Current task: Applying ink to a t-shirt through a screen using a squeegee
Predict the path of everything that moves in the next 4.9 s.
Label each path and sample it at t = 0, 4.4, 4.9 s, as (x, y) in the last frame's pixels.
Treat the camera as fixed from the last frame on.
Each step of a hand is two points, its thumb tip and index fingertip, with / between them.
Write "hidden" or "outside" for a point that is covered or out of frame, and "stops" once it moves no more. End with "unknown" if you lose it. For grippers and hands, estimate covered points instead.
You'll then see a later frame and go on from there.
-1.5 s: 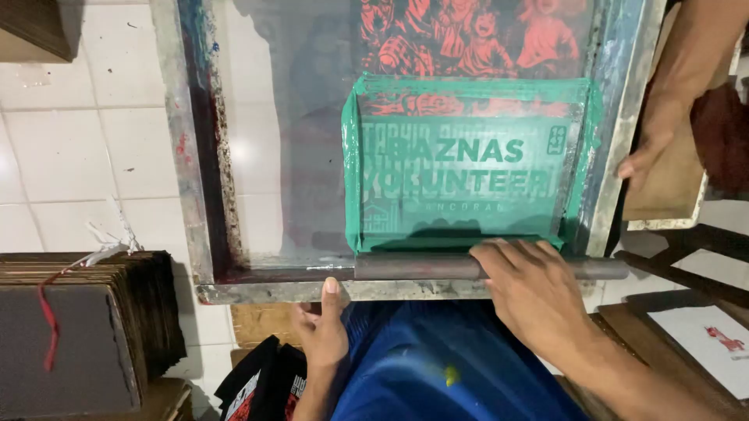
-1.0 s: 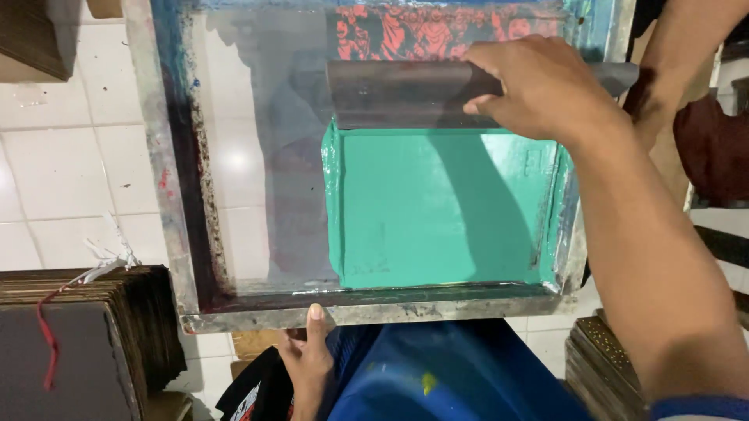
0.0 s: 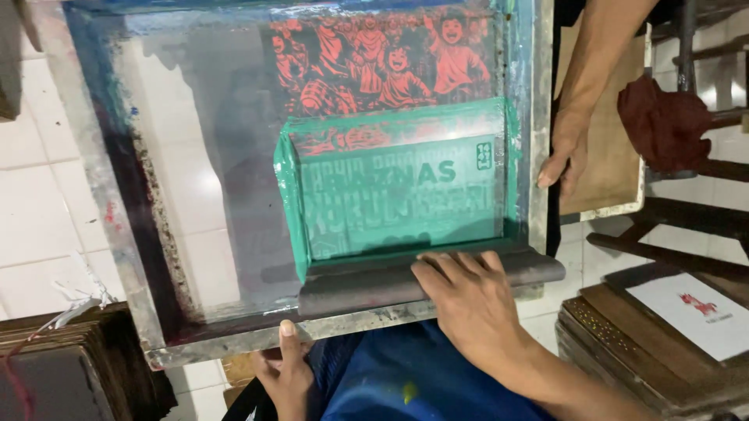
screen printing frame: (316, 158) (159, 267) (370, 171)
dark wooden squeegee: (429, 281) (358, 373) (462, 313)
left hand: (284, 325)/(282, 338) (107, 416)/outside (203, 288)/(198, 339)
right hand: (448, 278)/(418, 268) (469, 295)/(448, 273) (563, 279)/(557, 254)

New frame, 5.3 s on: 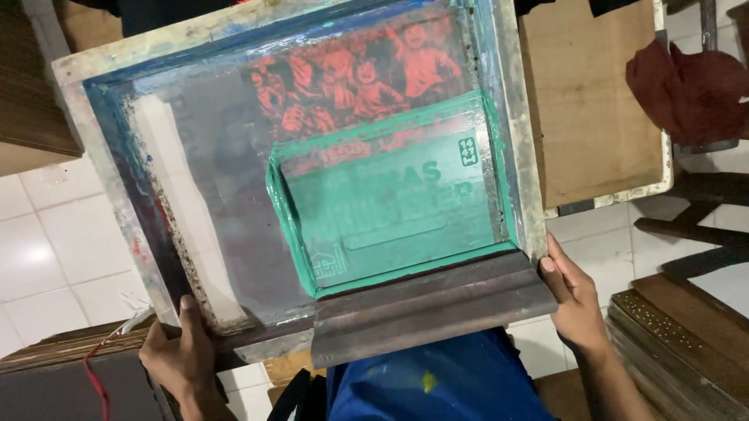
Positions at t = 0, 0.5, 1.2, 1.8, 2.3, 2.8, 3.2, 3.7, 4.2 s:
screen printing frame: (318, 175) (317, 175) (339, 171) (336, 175) (331, 173) (331, 174) (339, 169) (342, 172) (324, 176)
right hand: (547, 259)/(549, 230) (549, 258)/(551, 229) (554, 259)/(558, 230) (553, 262)/(557, 231) (555, 262)/(560, 233) (553, 262)/(557, 232) (554, 261)/(557, 232) (553, 260)/(557, 232) (572, 208)/(571, 191)

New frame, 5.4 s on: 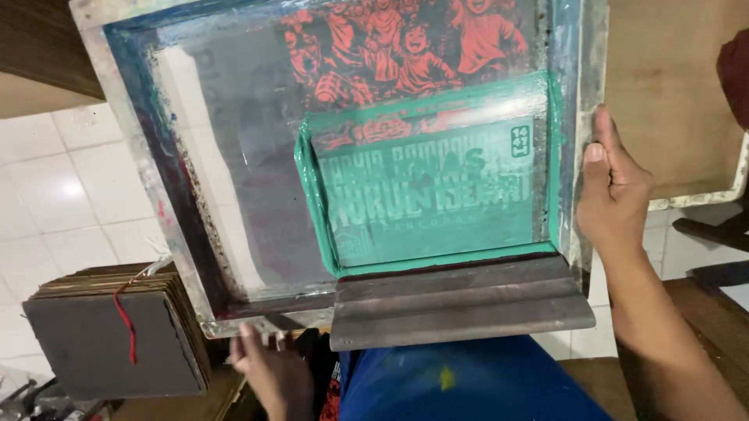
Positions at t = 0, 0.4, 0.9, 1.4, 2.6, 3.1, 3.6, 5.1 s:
screen printing frame: (363, 146) (364, 145) (366, 146) (357, 145) (331, 143) (329, 158) (342, 155) (343, 147)
dark wooden squeegee: (459, 302) (459, 302) (459, 302) (459, 302) (459, 302) (459, 302) (448, 278) (453, 292)
left hand: (243, 327)/(242, 330) (297, 309)/(297, 347) (298, 310)/(308, 326) (300, 309)/(302, 342) (314, 312)/(315, 322) (316, 309)/(319, 312) (322, 308)/(320, 307) (321, 316)/(315, 322)
right hand: (592, 149)/(606, 115) (593, 149)/(605, 114) (594, 150)/(604, 116) (593, 148)/(605, 114) (590, 148)/(600, 112) (474, 320)/(470, 266) (455, 287)/(430, 261) (450, 300)/(431, 280)

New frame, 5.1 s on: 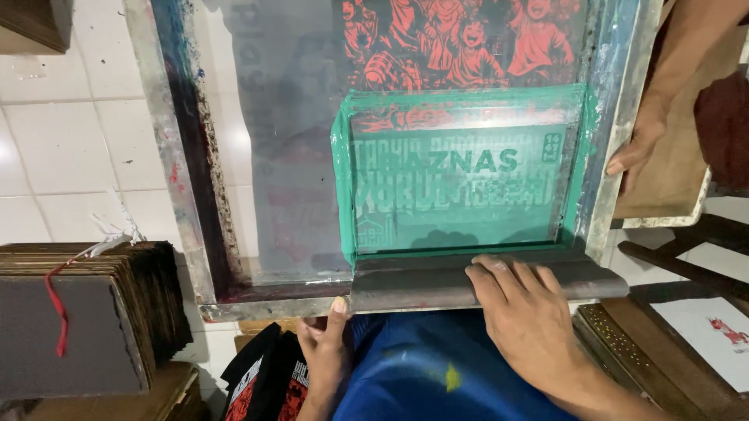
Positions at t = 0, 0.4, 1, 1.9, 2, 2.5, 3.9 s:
screen printing frame: (392, 129) (392, 130) (377, 129) (376, 136) (380, 134) (388, 130) (390, 132)
dark wooden squeegee: (487, 283) (488, 283) (484, 247) (491, 122) (494, 131) (489, 256) (472, 290)
left hand: (337, 303)/(327, 310) (337, 303)/(324, 294) (337, 304)/(327, 302) (337, 300)/(329, 301) (338, 299)/(330, 303) (337, 297)/(328, 290) (234, 299)/(152, 317)
right hand: (488, 290)/(473, 269) (487, 284)/(472, 268) (499, 251)/(480, 237) (505, 134)/(481, 113) (509, 143)/(480, 121) (495, 268)/(464, 247) (479, 325)/(465, 292)

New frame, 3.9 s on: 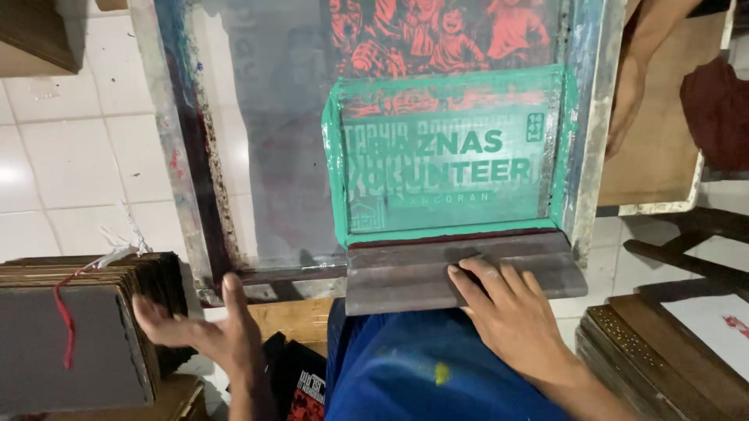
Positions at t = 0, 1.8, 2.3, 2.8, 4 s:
screen printing frame: (377, 117) outside outside (259, 239) (415, 128)
dark wooden squeegee: (465, 272) outside outside (417, 343) (517, 264)
right hand: (471, 301)/(455, 269) (496, 352)/(455, 309) (503, 355)/(453, 304) (558, 290)/(534, 248) (623, 257)/(624, 233)

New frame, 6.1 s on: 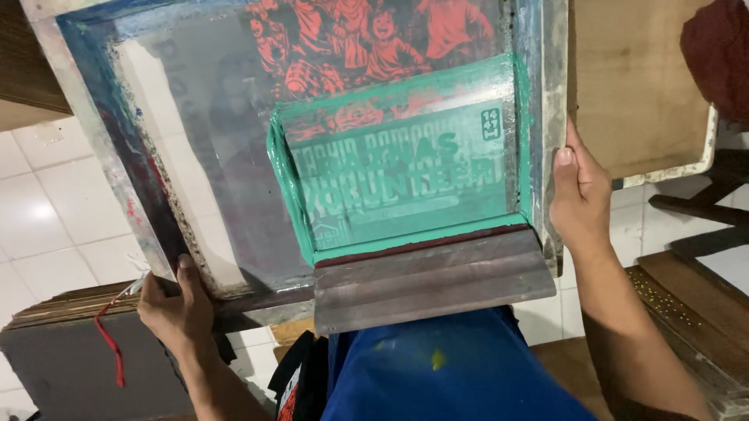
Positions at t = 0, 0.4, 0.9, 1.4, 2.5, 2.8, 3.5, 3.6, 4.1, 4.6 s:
screen printing frame: (328, 138) (325, 138) (304, 130) (304, 129) (338, 136) (335, 137) (329, 139) (327, 138) (307, 141) (305, 145)
left hand: (182, 262)/(179, 296) (181, 261)/(178, 296) (177, 262)/(177, 297) (180, 262)/(177, 297) (266, 307)/(276, 342) (267, 305)/(275, 342) (267, 307)/(278, 332) (267, 306)/(283, 328) (285, 307)/(293, 330) (290, 301)/(293, 343)

